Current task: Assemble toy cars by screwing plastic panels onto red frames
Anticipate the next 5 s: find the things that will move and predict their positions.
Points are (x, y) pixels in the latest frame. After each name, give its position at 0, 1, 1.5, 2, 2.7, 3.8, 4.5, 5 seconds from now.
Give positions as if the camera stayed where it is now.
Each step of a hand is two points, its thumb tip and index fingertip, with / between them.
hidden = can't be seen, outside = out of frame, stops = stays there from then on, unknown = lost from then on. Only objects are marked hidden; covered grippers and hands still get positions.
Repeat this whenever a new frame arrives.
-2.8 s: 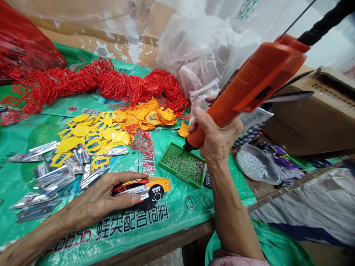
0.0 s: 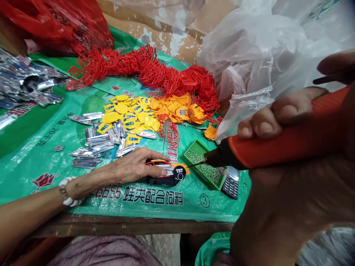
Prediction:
orange electric screwdriver: hidden hidden (302, 119) (325, 105) (310, 111) (311, 107) outside hidden
toy car with red frame and orange hood: (166, 172) (165, 172) (164, 172) (166, 172) (167, 172) (166, 172) (165, 174) (178, 194)
left hand: (170, 173)/(171, 165) (170, 174)/(173, 165) (170, 173)/(172, 171) (170, 171)/(172, 164) (171, 171)/(173, 164) (171, 171)/(172, 164) (172, 176)/(173, 167) (176, 201)/(200, 175)

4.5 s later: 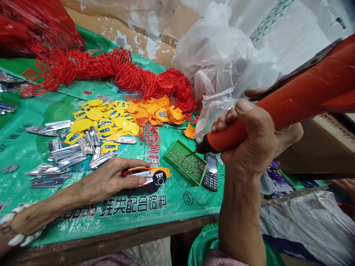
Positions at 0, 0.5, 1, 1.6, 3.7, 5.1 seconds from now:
orange electric screwdriver: (288, 100) (344, 75) outside (342, 77) (330, 84) (290, 105)
toy car with red frame and orange hood: (145, 180) (159, 198) (167, 190) (176, 181) hidden (159, 199)
left hand: (151, 180)/(154, 171) (157, 205)/(180, 175) unknown
right hand: (237, 102)/(252, 95) (250, 94)/(264, 89) (265, 88)/(270, 88) (259, 88)/(263, 88) (257, 89)/(276, 73) (241, 98)/(247, 119)

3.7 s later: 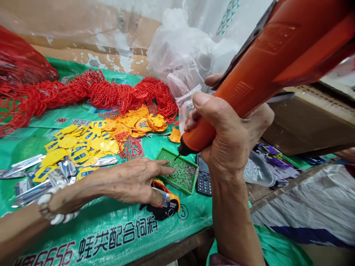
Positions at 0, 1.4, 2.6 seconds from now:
right hand: (192, 89)/(213, 67) (150, 110)/(166, 133) (158, 112)/(164, 148)

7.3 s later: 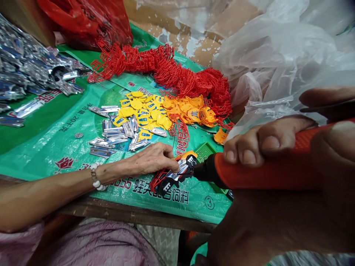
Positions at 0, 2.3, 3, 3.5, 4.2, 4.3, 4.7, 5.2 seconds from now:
orange electric screwdriver: hidden outside outside (341, 147) outside outside (340, 109) (338, 127)
toy car with red frame and orange hood: (175, 174) (176, 151) (172, 159) (186, 157) (174, 159) (174, 158) (174, 149) (175, 170)
left hand: (178, 170)/(170, 167) (174, 165)/(186, 162) (151, 178)/(177, 178) (165, 158)/(189, 143) (161, 167)/(177, 148) (162, 165)/(176, 145) (169, 157)/(166, 144) (169, 182)/(181, 162)

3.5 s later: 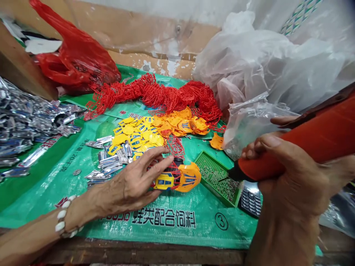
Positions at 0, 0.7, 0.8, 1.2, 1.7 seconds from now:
orange electric screwdriver: (311, 140) (312, 121) (310, 110) (284, 108) (292, 124)
toy car with red frame and orange hood: (175, 176) (165, 180) (164, 179) (169, 167) (171, 190)
left hand: (156, 181)/(174, 161) (154, 190)/(164, 167) (154, 188)/(163, 165) (165, 176)/(161, 162) (168, 205)/(175, 181)
right hand: (257, 132)/(275, 163) (248, 126)/(266, 116) (245, 123)/(260, 114) (227, 125)/(243, 111) (238, 134)/(252, 120)

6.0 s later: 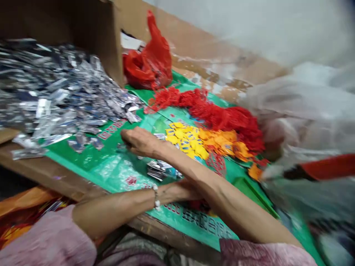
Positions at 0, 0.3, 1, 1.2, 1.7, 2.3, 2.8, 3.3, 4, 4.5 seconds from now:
silver plastic side panel: hidden (232, 170) (234, 223) (245, 233) (225, 214) (229, 213) (239, 217) (232, 212) (230, 215) (226, 212)
right hand: (131, 145)/(126, 144) (231, 175)/(228, 158) (245, 223)/(237, 221) (250, 230)/(246, 219) (229, 216)/(226, 211) (231, 223)/(230, 212) (239, 228)/(248, 218) (230, 221)/(248, 212) (232, 223)/(243, 217) (233, 221)/(238, 220)

